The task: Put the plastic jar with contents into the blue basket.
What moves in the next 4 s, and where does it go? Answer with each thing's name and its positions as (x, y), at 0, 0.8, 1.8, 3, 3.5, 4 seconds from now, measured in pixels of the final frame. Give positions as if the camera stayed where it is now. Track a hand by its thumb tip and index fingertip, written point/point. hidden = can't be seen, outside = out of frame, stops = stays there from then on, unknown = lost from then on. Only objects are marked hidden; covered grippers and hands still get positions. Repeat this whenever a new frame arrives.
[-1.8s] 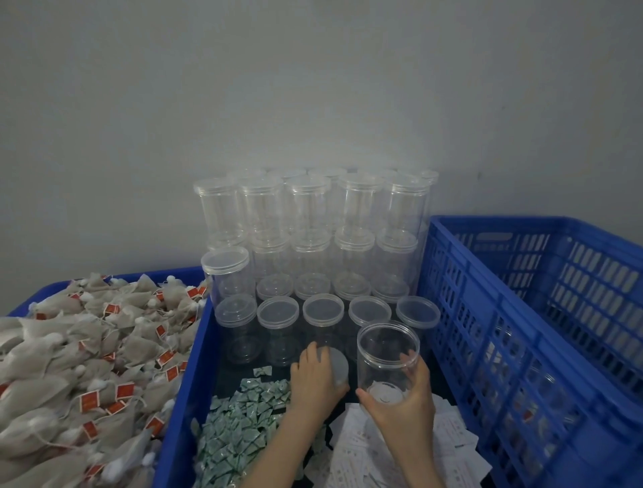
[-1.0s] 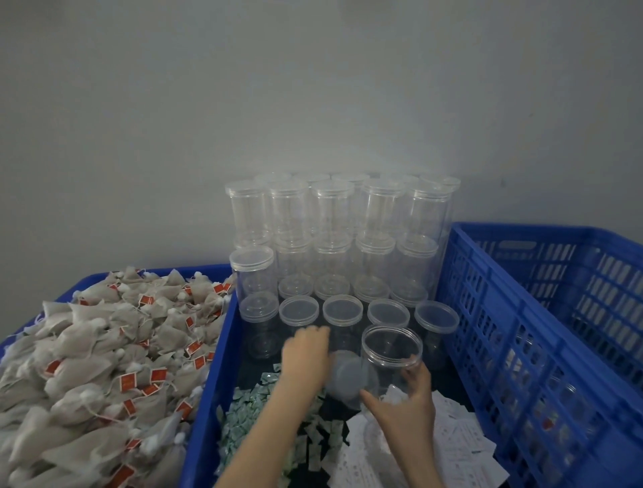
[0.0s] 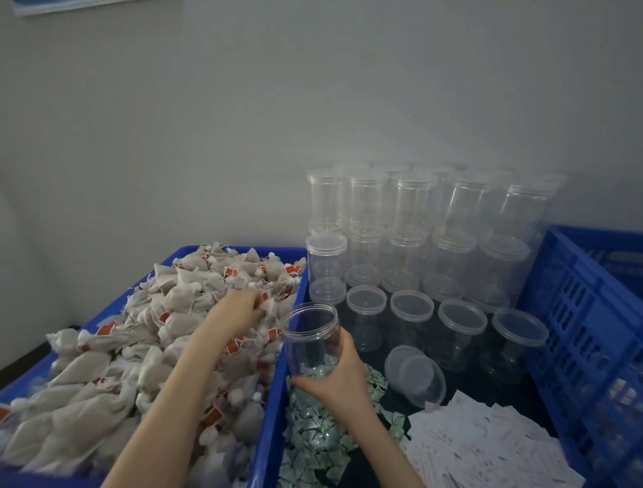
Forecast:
clear plastic jar: (312, 343) (316, 354) (325, 349) (334, 344) (337, 347) (324, 353)
white cloth bag: (260, 304) (317, 313) (325, 368) (332, 366) (335, 370) (326, 376)
white cloth bag: hidden hidden hidden (333, 328) (340, 349) (329, 357)
left hand: (262, 309)/(261, 310) (310, 305)/(317, 305) (278, 294)/(271, 307) (323, 317)/(334, 304) (273, 341)/(275, 341) (286, 269)/(282, 276)
right hand: (288, 382)/(321, 328) (292, 390)/(323, 338) (301, 388)/(332, 332) (309, 380)/(338, 328) (308, 383)/(343, 331) (302, 395)/(329, 342)

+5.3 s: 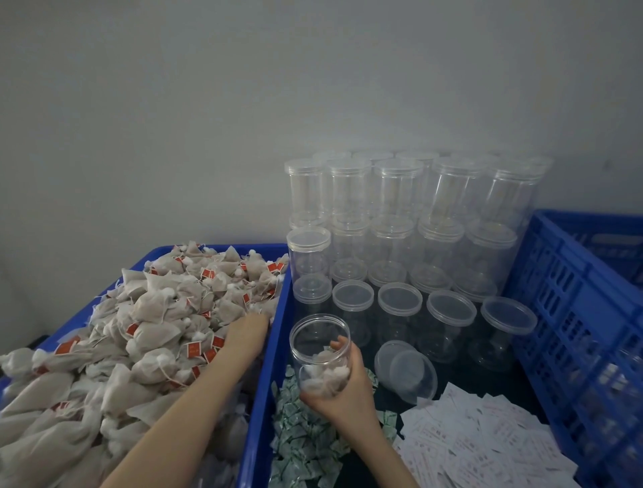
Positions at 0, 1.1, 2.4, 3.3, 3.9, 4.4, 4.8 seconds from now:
clear plastic jar: (321, 355) (324, 355) (337, 359) (328, 362) (346, 378) (390, 410) (379, 401)
white cloth bag: hidden (331, 292) (333, 361) (324, 363) hidden hidden hidden
white cloth bag: hidden hidden hidden (259, 300) (354, 366) (397, 403) (388, 396)
left hand: (264, 326)/(266, 326) (321, 290)/(323, 292) (261, 344)/(266, 341) (263, 307)/(255, 304) (359, 359)/(357, 354) (337, 336)/(348, 331) (329, 380)/(334, 381)
right hand: (295, 395)/(326, 338) (296, 390)/(327, 337) (309, 394)/(339, 341) (302, 396)/(332, 342) (312, 400)/(343, 349) (350, 459)/(375, 405) (348, 439)/(379, 381)

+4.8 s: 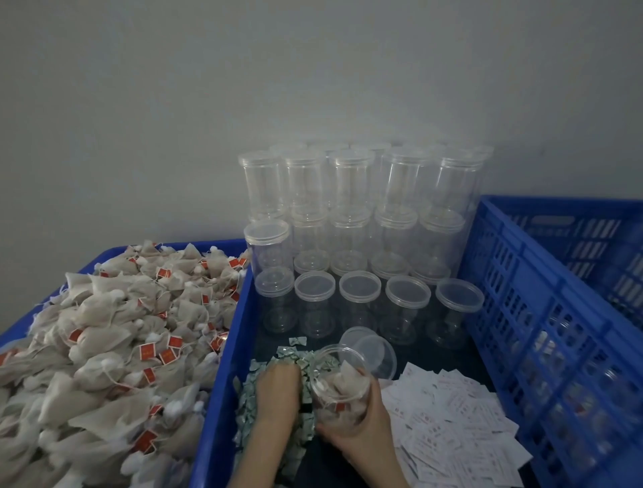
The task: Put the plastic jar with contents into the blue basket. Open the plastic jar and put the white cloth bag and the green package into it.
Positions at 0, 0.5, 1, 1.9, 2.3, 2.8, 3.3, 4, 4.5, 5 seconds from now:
clear plastic jar: (340, 386) (334, 382) (334, 379) (403, 359) (414, 356) (423, 355) (393, 360) (407, 350) (542, 206) (638, 267)
white cloth bag: (349, 380) (343, 375) (344, 372) (411, 351) (421, 348) (432, 348) (402, 356) hidden hidden hidden
small green packet: hidden hidden (283, 358) (392, 385) (403, 383) (411, 382) (387, 388) (461, 297) (528, 216) hidden
white paper slip: hidden hidden hidden hidden (378, 418) (362, 345) (395, 333) (402, 342) (549, 190) (632, 264)
left hand: (292, 371)/(298, 372) (293, 369)/(295, 373) (287, 346)/(293, 347) (371, 421)/(375, 412) (379, 411)/(380, 407) (348, 338)/(350, 337) (383, 310)/(383, 310) (418, 375)/(404, 308) (447, 321)/(452, 299) (429, 410)/(440, 409)
right hand: (310, 426)/(340, 367) (310, 425)/(341, 368) (307, 416)/(349, 362) (362, 399)/(411, 348) (374, 394)/(421, 347) (380, 393)/(429, 343) (356, 398)/(405, 341) (397, 366)/(424, 308) (544, 148)/(588, 129) (609, 243)/outside

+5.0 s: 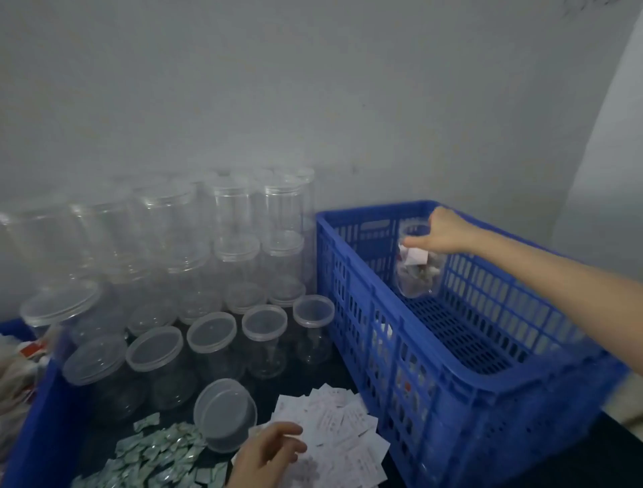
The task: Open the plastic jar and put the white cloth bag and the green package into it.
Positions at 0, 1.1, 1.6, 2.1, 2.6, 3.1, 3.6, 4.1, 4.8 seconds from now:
clear plastic jar: (419, 259) (424, 320) hidden hidden hidden hidden hidden hidden hidden
clear plastic jar: (266, 349) (266, 349) (266, 349) (266, 360) (204, 406) (182, 427) (197, 405) (204, 425) (243, 404)
translucent round lid: (264, 322) (264, 322) (264, 322) (265, 330) (211, 375) (178, 390) (178, 374) (190, 403) (183, 331)
left hand: (292, 447)/(302, 441) (271, 451)/(282, 442) (204, 445)/(218, 434) (204, 453)/(215, 443) (237, 427)/(193, 346) (190, 417)/(158, 337) (222, 379)/(167, 321) (209, 448)/(205, 351) (210, 326)/(163, 303)
right hand: (401, 242)/(431, 233) (405, 300)/(406, 279) (255, 299)/(249, 281) (247, 358)/(269, 319) (199, 438)/(203, 344) (182, 469)/(180, 387) (189, 406)/(183, 402) (173, 472)/(199, 395) (210, 432)/(251, 379)

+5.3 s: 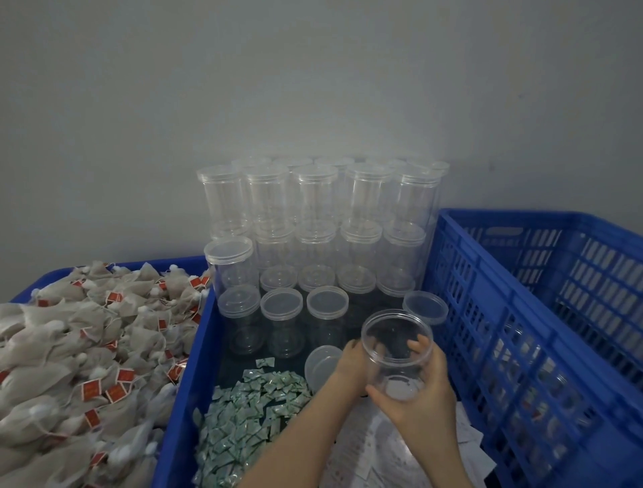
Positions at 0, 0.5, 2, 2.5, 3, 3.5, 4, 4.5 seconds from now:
clear plastic jar: (397, 355) (359, 350) (221, 379) (217, 376) (216, 374) (217, 376) (209, 374) (218, 374)
white cloth bag: hidden hidden (158, 337) (228, 390) (228, 388) (230, 390) (224, 389) (227, 400)
white cloth bag: hidden hidden hidden hidden hidden (136, 324) (159, 290) (231, 381)
left hand: (382, 361)/(379, 341) (307, 364)/(307, 346) (147, 327)/(148, 326) (206, 341)/(212, 332) (149, 334)/(149, 316) (139, 313)/(134, 311) (157, 279)/(150, 278) (186, 323)/(189, 314)
right hand: (360, 396)/(405, 341) (322, 393)/(363, 334) (190, 427)/(234, 353) (190, 424)/(224, 351) (191, 426)/(226, 353) (189, 428)/(232, 349) (181, 422)/(223, 349) (193, 425)/(227, 350)

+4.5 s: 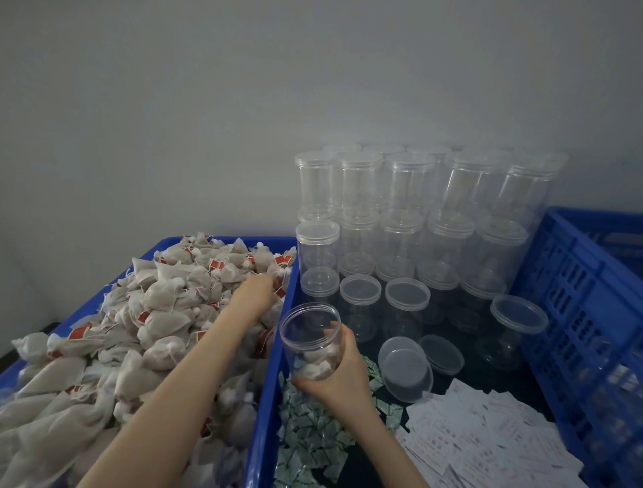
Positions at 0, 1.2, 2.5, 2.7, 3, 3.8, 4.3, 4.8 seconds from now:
clear plastic jar: (312, 343) (310, 341) (303, 344) (307, 344) (314, 342) (312, 343) (312, 346) (324, 349)
white cloth bag: hidden (306, 325) (303, 352) (306, 351) hidden hidden hidden hidden
white cloth bag: hidden hidden (288, 260) (307, 304) (310, 340) (303, 340) (302, 343) hidden
white cloth bag: hidden hidden hidden hidden hidden hidden (222, 300) (326, 325)
left hand: (275, 295)/(277, 287) (313, 307)/(317, 302) (285, 248)/(295, 244) (309, 289)/(318, 290) (311, 325)/(320, 326) (215, 322)/(220, 314) (222, 279)/(227, 275) (318, 294)/(333, 296)

